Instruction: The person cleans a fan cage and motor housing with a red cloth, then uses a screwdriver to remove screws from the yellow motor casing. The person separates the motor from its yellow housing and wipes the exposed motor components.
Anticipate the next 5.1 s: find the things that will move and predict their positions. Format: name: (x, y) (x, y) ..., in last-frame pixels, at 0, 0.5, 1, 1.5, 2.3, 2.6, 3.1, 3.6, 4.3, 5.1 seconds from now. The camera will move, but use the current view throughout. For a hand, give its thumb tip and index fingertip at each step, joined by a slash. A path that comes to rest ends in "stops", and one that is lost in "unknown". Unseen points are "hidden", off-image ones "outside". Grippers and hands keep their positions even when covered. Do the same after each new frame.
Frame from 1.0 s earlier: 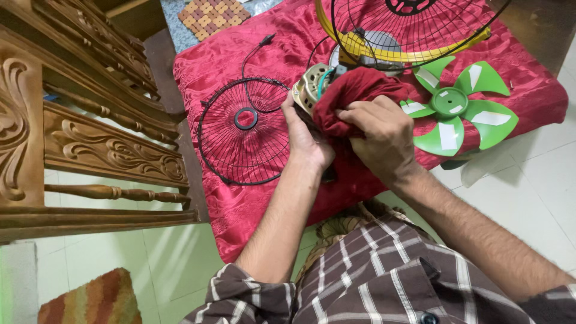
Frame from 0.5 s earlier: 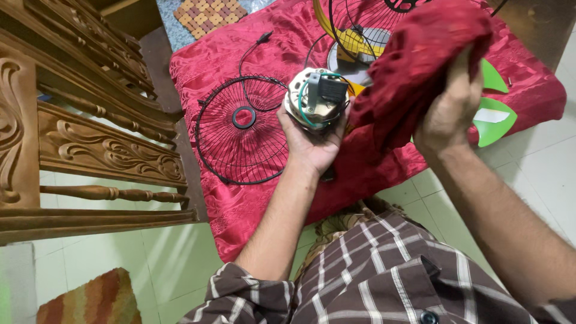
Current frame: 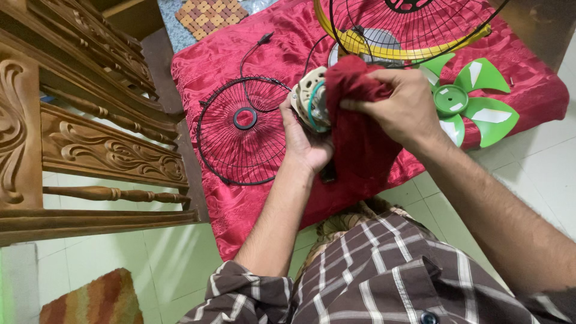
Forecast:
metal fan motor: (314, 101) (314, 102) (313, 101) (328, 100) (306, 95) (315, 89) (325, 88) (331, 83) (331, 90) (322, 83)
dark red cloth: (360, 126) (425, 106) (417, 170) (385, 168) (395, 119) (366, 129) (389, 129) (393, 77) (363, 101) (344, 83)
yellow motor housing: (359, 101) (365, 114) (379, 93) (381, 89) (344, 121) (331, 129) (348, 125) (342, 132) stops
left hand: (287, 95)/(323, 86) (279, 95)/(333, 87) (268, 99)/(323, 74) (287, 99)/(334, 71) (265, 110)/(311, 67) (280, 91)/(311, 72) (292, 83)/(312, 72) (314, 72)/(326, 67) (322, 72)/(336, 73) (314, 71)/(340, 62)
right hand: (348, 104)/(351, 81) (458, 46)/(428, 45) (376, 156)/(384, 147) (369, 116)/(355, 133) (411, 69)/(402, 69) (353, 109)/(355, 87) (386, 96)/(392, 88) (434, 59)/(423, 43) (372, 74)/(378, 68) (344, 102)/(360, 61)

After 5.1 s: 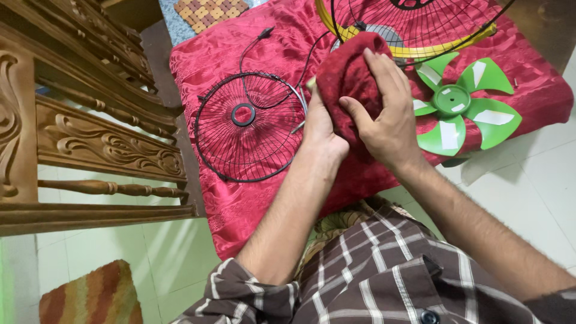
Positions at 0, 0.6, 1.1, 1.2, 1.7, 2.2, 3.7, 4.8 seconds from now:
metal fan motor: (326, 81) (330, 93) (337, 83) (344, 82) (369, 84) (393, 67) (335, 64) (337, 60)
dark red cloth: (349, 81) (402, 76) (392, 111) (385, 121) (387, 144) (372, 148) (358, 118) (363, 124)
left hand: (317, 68)/(344, 59) (300, 78)/(327, 87) (295, 78)/(332, 83) (302, 78)/(348, 84) (325, 67)/(371, 104) (356, 81)/(336, 128) (339, 84)/(357, 78) (339, 71)/(355, 72)
right hand: (349, 100)/(367, 59) (436, 46)/(426, 35) (433, 73)/(430, 64) (385, 100)/(393, 71) (367, 121)/(387, 55) (418, 62)/(372, 66) (361, 102)/(382, 42) (369, 103)/(380, 58)

